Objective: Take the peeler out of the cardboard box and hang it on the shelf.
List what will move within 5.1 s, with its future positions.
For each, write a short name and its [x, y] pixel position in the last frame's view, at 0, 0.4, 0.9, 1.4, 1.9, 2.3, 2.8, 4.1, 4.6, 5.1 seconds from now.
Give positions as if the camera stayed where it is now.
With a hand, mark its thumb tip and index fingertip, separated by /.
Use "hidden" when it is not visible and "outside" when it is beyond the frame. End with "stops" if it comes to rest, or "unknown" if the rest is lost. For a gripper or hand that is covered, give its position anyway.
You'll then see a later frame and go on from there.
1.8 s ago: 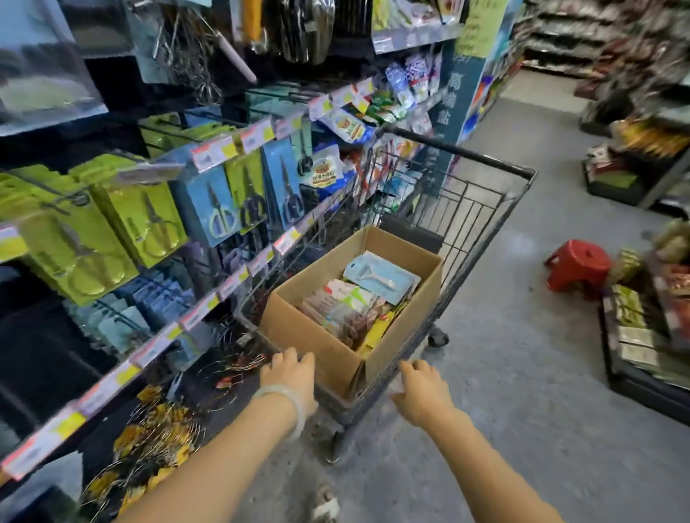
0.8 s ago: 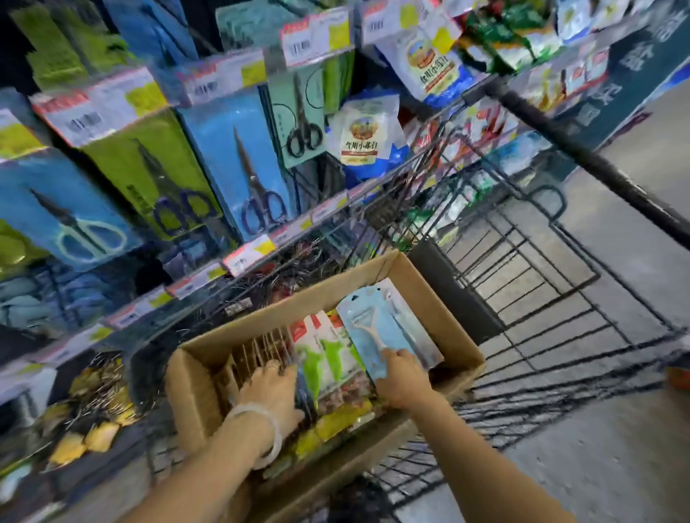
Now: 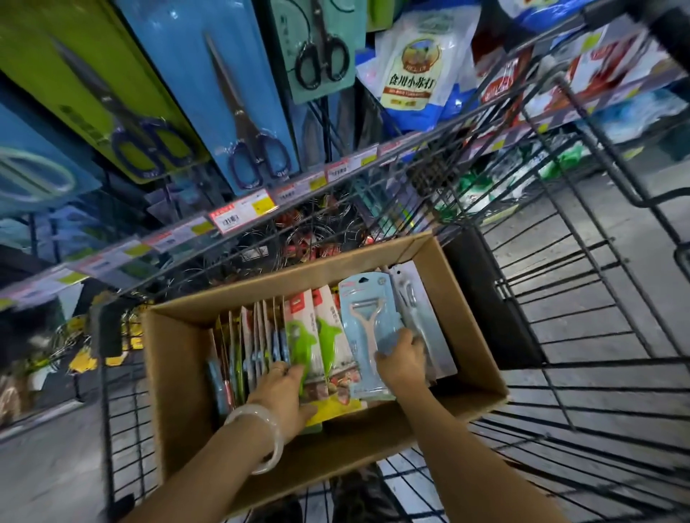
peeler on blue card: [371, 332] [374, 336] [400, 343] [390, 345] [367, 350] [290, 371] [286, 377] hidden hidden hidden
pale peeler on white card: [423, 319] [423, 319] [423, 319] [423, 319] [423, 319] [423, 319] [392, 340] hidden hidden hidden
left hand: [319, 399]/[305, 357] [318, 411]/[303, 367] [326, 407]/[311, 374] [352, 382]/[327, 359] [353, 367]/[348, 355] [279, 397]/[271, 386] [259, 397]/[265, 381] unknown
right hand: [377, 352]/[401, 331] [390, 348]/[402, 343] [412, 366]/[425, 351] [397, 367]/[413, 355] [393, 353]/[404, 344] [369, 366]/[380, 333] [407, 342]/[409, 330] unknown

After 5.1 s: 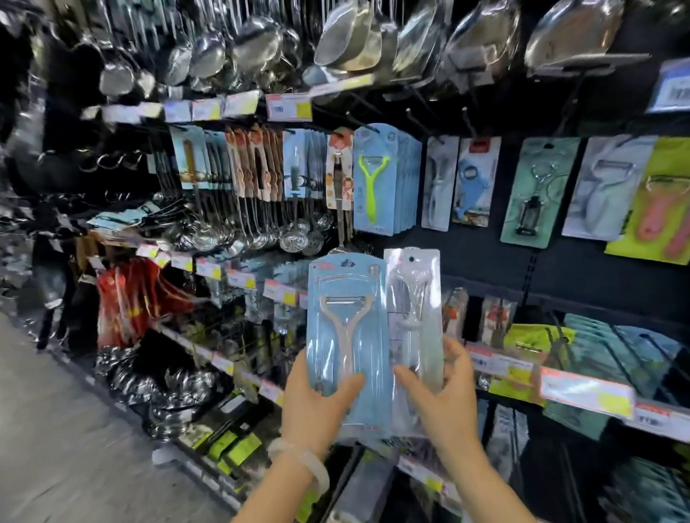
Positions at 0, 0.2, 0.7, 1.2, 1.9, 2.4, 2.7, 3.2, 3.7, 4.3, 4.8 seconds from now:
peeler on blue card: [347, 340] [341, 285] [339, 222] [340, 167] [353, 176] [353, 169] [353, 169] [353, 169] [353, 169] [353, 169] hidden
pale peeler on white card: [414, 336] [402, 291] [395, 231] [402, 220] [402, 215] [414, 193] [406, 176] [409, 176] [418, 182] [413, 174] hidden
left hand: [364, 374]/[339, 343] [353, 316]/[332, 287] [344, 248]/[317, 211] [348, 196]/[314, 162] [359, 208]/[324, 179] [393, 238]/[389, 193] [399, 237]/[383, 182] [400, 236]/[384, 180] [408, 228]/[396, 181] [431, 323]/[447, 288] outside
right hand: [391, 366]/[433, 332] [378, 313]/[417, 289] [368, 251]/[400, 233] [377, 237]/[414, 219] [378, 235]/[410, 214] [386, 229]/[420, 196] [382, 211]/[416, 177] [383, 209]/[417, 177] [393, 214]/[430, 178] [449, 333]/[469, 300] outside

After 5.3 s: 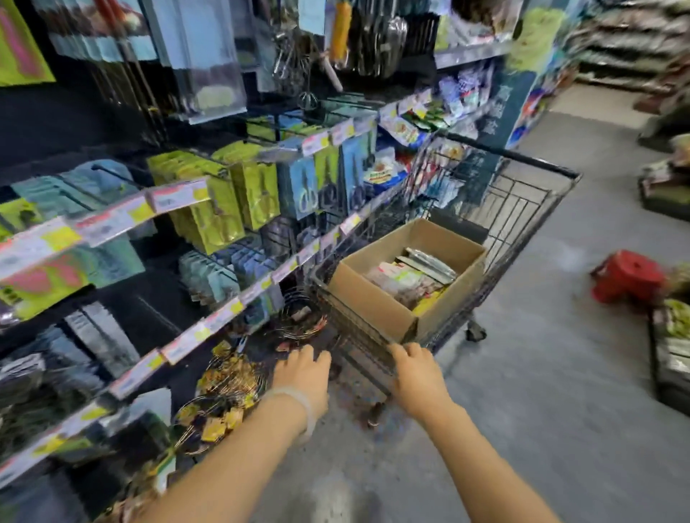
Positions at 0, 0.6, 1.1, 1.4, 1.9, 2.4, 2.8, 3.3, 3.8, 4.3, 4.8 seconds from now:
pale peeler on white card: [431, 264] [431, 264] [431, 264] [431, 264] [431, 264] [428, 266] [414, 265] [409, 279] [412, 277] [409, 265] [385, 289]
pale peeler on white card: hidden [422, 269] [422, 269] [422, 269] [422, 269] [422, 269] [422, 269] [423, 270] [429, 265] [423, 249] [394, 268]
left hand: [325, 386]/[325, 351] [410, 302]/[408, 284] [401, 271]/[401, 258] [403, 269]/[396, 260] [423, 267]/[402, 268] [423, 263]/[407, 265] [426, 263]/[414, 272] [419, 274]/[400, 284] [421, 273]/[406, 280] [420, 261]/[405, 267] [409, 282]/[385, 284]
right hand: [389, 372]/[390, 343] [450, 302]/[455, 283] [433, 263]/[435, 252] [425, 262]/[424, 256] [435, 268]/[441, 260] [433, 268]/[437, 270] [426, 268]/[422, 268] [425, 279]/[427, 273] [434, 258]/[432, 262] [427, 250]/[422, 247] [411, 275]/[400, 260]

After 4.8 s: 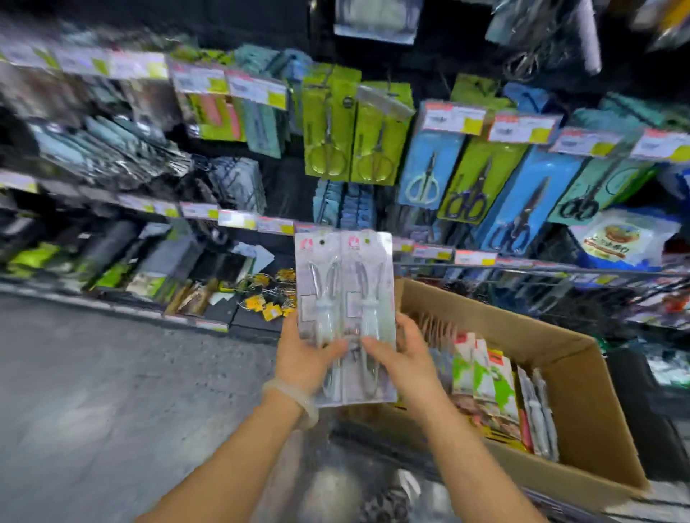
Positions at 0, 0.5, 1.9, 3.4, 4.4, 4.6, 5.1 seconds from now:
pale peeler on white card: [320, 318] [41, 290] outside outside outside outside outside
pale peeler on white card: [369, 316] [124, 266] outside outside hidden hidden hidden
left hand: [348, 341]/[322, 313] [86, 319]/[42, 283] outside outside outside outside outside
right hand: [365, 340]/[378, 315] [110, 299]/[130, 251] outside outside outside outside outside

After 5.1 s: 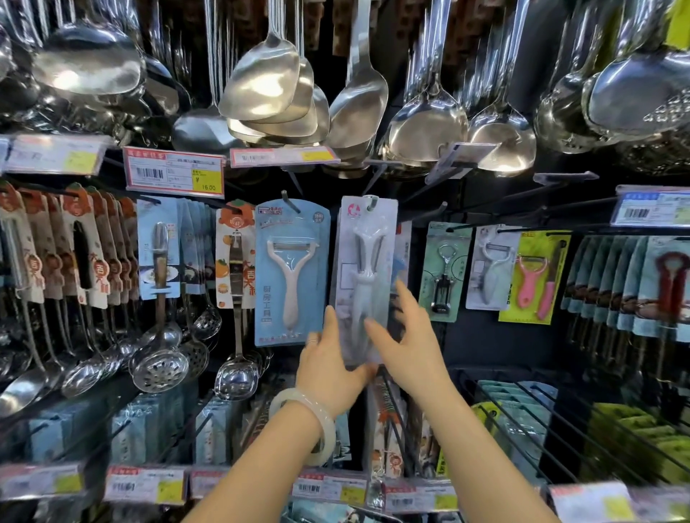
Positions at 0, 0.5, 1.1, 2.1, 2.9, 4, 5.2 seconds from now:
pale peeler on white card: [364, 280] [351, 266] stops
left hand: [379, 361]/[328, 301] outside/[459, 486] outside outside outside outside outside
right hand: [365, 318]/[394, 275] outside/[479, 502] outside unknown

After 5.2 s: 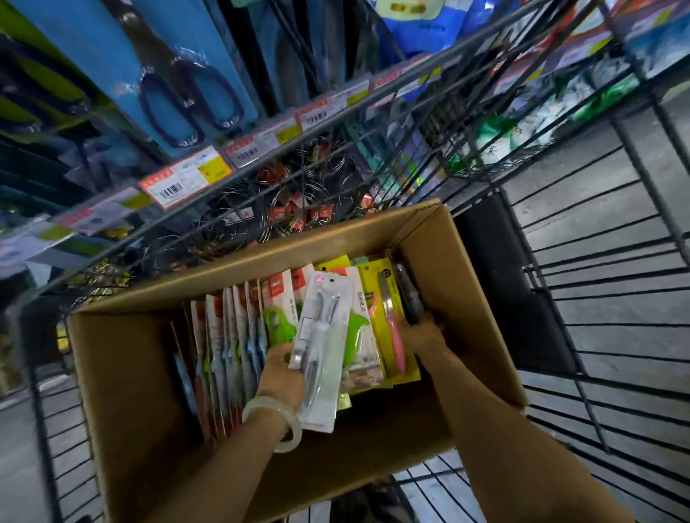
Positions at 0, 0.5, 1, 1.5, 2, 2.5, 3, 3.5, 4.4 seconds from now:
pale peeler on white card: [320, 350] [322, 350] [306, 365] [147, 463] outside hidden hidden hidden hidden
pale peeler on white card: [408, 293] [404, 308] [367, 344] [252, 412] outside hidden hidden hidden hidden
left hand: [293, 363]/[302, 348] [333, 363]/[301, 343] [318, 374]/[283, 351] [198, 471]/[157, 435] outside unknown
right hand: [393, 313]/[418, 314] [403, 326]/[428, 318] [356, 354]/[383, 337] [220, 458]/[254, 400] outside unknown

